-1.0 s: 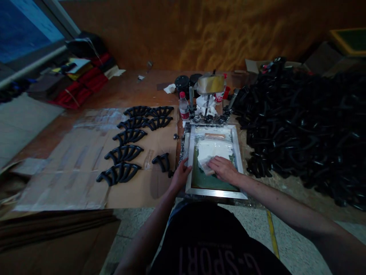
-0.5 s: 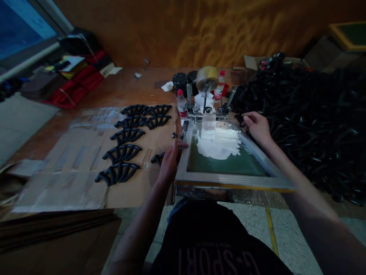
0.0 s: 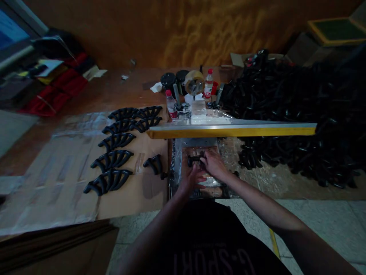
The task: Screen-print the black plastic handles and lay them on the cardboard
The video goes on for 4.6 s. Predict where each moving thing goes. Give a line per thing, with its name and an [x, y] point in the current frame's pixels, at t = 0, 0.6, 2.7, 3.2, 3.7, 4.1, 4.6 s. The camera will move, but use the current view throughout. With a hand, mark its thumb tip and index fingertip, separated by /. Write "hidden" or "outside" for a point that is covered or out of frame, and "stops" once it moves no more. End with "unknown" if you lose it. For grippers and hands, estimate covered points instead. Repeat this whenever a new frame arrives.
crumpled white tissue: hidden hidden hidden [232, 121] [220, 141] [208, 163] [204, 160]
black plastic handle: [196, 160] [192, 161] hidden hidden [205, 163] [199, 159] [198, 161]
left hand: [195, 163]/[201, 167] [201, 170]/[196, 171] unknown
right hand: [201, 160]/[202, 161] [241, 161]/[247, 157] unknown

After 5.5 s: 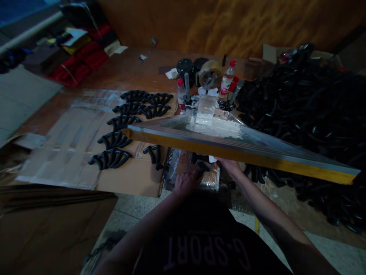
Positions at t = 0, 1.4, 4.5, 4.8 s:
aluminium screen-printing frame: [220, 137] [220, 137] [210, 157] [206, 159]
small ink-covered squeegee: [206, 110] [206, 110] [206, 110] [199, 136]
crumpled white tissue: [212, 159] [197, 162] hidden hidden
roll of packing tape: [210, 75] [210, 75] [211, 67] [209, 74]
left hand: [202, 178]/[198, 171] [202, 178]/[198, 171] [165, 149]/[174, 151] [178, 160]/[177, 151]
right hand: [211, 155]/[211, 156] [199, 163]/[200, 165] [230, 148]/[227, 141] [206, 139]/[207, 126]

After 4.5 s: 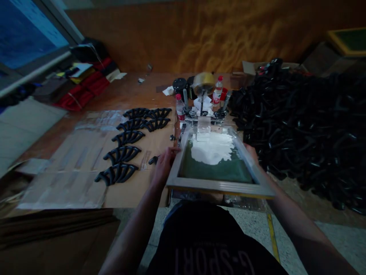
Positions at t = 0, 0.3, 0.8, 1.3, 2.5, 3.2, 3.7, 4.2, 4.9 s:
aluminium screen-printing frame: [214, 157] [210, 162] [210, 162] [210, 162] [225, 131] [211, 132] [221, 129] [213, 160] [211, 160]
small ink-covered squeegee: [204, 128] [201, 139] [204, 152] [203, 163] [206, 113] [206, 113] [206, 113] [206, 113] [200, 163]
black plastic handle: hidden hidden hidden hidden [206, 161] hidden hidden [150, 166] [150, 166]
black plastic handle: hidden hidden hidden hidden hidden [252, 160] [206, 164] hidden hidden
left hand: [175, 152]/[182, 154] [184, 164]/[182, 157] [184, 165]/[183, 158] [184, 165]/[183, 158] [170, 127]/[179, 126] unknown
right hand: [230, 147]/[226, 141] [207, 141]/[207, 130] [210, 149]/[210, 147] [212, 167]/[206, 168] [211, 159]/[214, 158] [257, 166]/[258, 161] [211, 165]/[205, 162] [231, 155]/[227, 153] [208, 166]/[205, 167]

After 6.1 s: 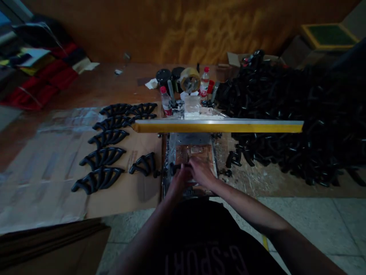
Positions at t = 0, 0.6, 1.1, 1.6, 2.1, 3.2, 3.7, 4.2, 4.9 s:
aluminium screen-printing frame: [206, 124] [206, 124] [211, 121] [204, 152] [202, 154] [216, 118] [214, 124] [214, 124] [206, 151]
small ink-covered squeegee: [192, 106] [192, 106] [192, 106] [192, 106] [189, 153] [193, 105] stops
roll of packing tape: [190, 80] [190, 80] [190, 80] [187, 72] [188, 79] [188, 79] [188, 79] [188, 79] [188, 73]
black plastic handle: [180, 167] [134, 170] stops
black plastic handle: [232, 160] [227, 159] [192, 157] hidden hidden [196, 156] [159, 174] [147, 176] [131, 179]
left hand: [184, 164]/[190, 167] [142, 167]/[143, 172] [144, 132]/[152, 132] [164, 157]/[170, 153] [175, 166]/[173, 158] [152, 122]/[165, 121] [155, 171]/[163, 172] unknown
right hand: [187, 165]/[188, 165] [229, 162]/[227, 158] [199, 159]/[194, 153] [225, 139]/[221, 138] [196, 155]/[194, 155] [210, 143]/[212, 144] [214, 159]/[207, 158] [215, 155]/[215, 149] [221, 140]/[217, 143]

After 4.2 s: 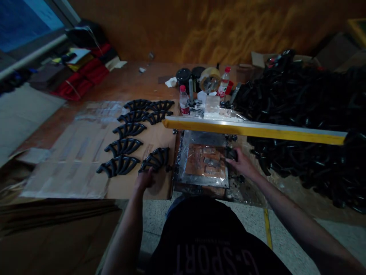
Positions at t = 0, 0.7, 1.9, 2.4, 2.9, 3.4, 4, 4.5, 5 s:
aluminium screen-printing frame: [232, 127] [219, 153] [215, 157] [239, 125] [241, 112] stops
small ink-covered squeegee: [212, 106] [212, 106] [204, 134] [211, 107] stops
roll of packing tape: [210, 80] [211, 73] [210, 80] stops
black plastic handle: [160, 169] [145, 170] [145, 170] [145, 170] [145, 170] [145, 170] [144, 169] [142, 162] [142, 162]
black plastic handle: [231, 154] hidden hidden [208, 156] [162, 170] [138, 184] [133, 181] [135, 184] [135, 184]
black plastic handle: [166, 154] [166, 154] [166, 154] [166, 154] [166, 154] [161, 153] [162, 149] stops
right hand: [228, 158]/[228, 152] [237, 144]/[231, 146] [209, 137]/[207, 126] [217, 155]/[219, 154] [176, 173]/[177, 172] [163, 159]/[163, 156] [165, 153]/[164, 152] stops

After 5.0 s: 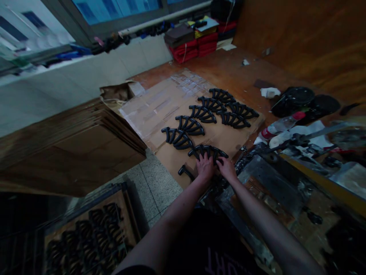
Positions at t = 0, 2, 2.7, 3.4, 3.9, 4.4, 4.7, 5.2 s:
aluminium screen-printing frame: [337, 187] [337, 187] [337, 187] [337, 187] [337, 187] [258, 198] [248, 193] [246, 194]
small ink-covered squeegee: [352, 179] [352, 179] [352, 179] [352, 179] [352, 179] [352, 179] [302, 201] [284, 216]
roll of packing tape: [349, 136] [349, 136] [349, 136] [349, 136] [349, 136] outside outside outside
black plastic handle: [208, 152] hidden hidden hidden [236, 142] stops
black plastic handle: [202, 150] hidden hidden hidden [232, 140] stops
black plastic handle: [195, 152] hidden hidden hidden [226, 137] stops
black plastic handle: [186, 171] [213, 177] [219, 166] [227, 171] [225, 171] stops
black plastic handle: hidden outside outside [286, 221] [272, 214] hidden hidden hidden
black plastic handle: [214, 153] hidden hidden hidden [240, 145] stops
black plastic handle: [221, 154] hidden hidden hidden [245, 149] stops
left hand: [216, 167]/[212, 158] [208, 185]/[214, 180] [212, 174]/[213, 164] [229, 173]/[229, 163] [262, 176]/[259, 166] [276, 199]/[270, 195] [246, 198]/[244, 183] [245, 197]/[243, 184]
right hand: [218, 161]/[217, 159] outside outside [285, 221]/[287, 216] [276, 221]/[268, 211] unknown

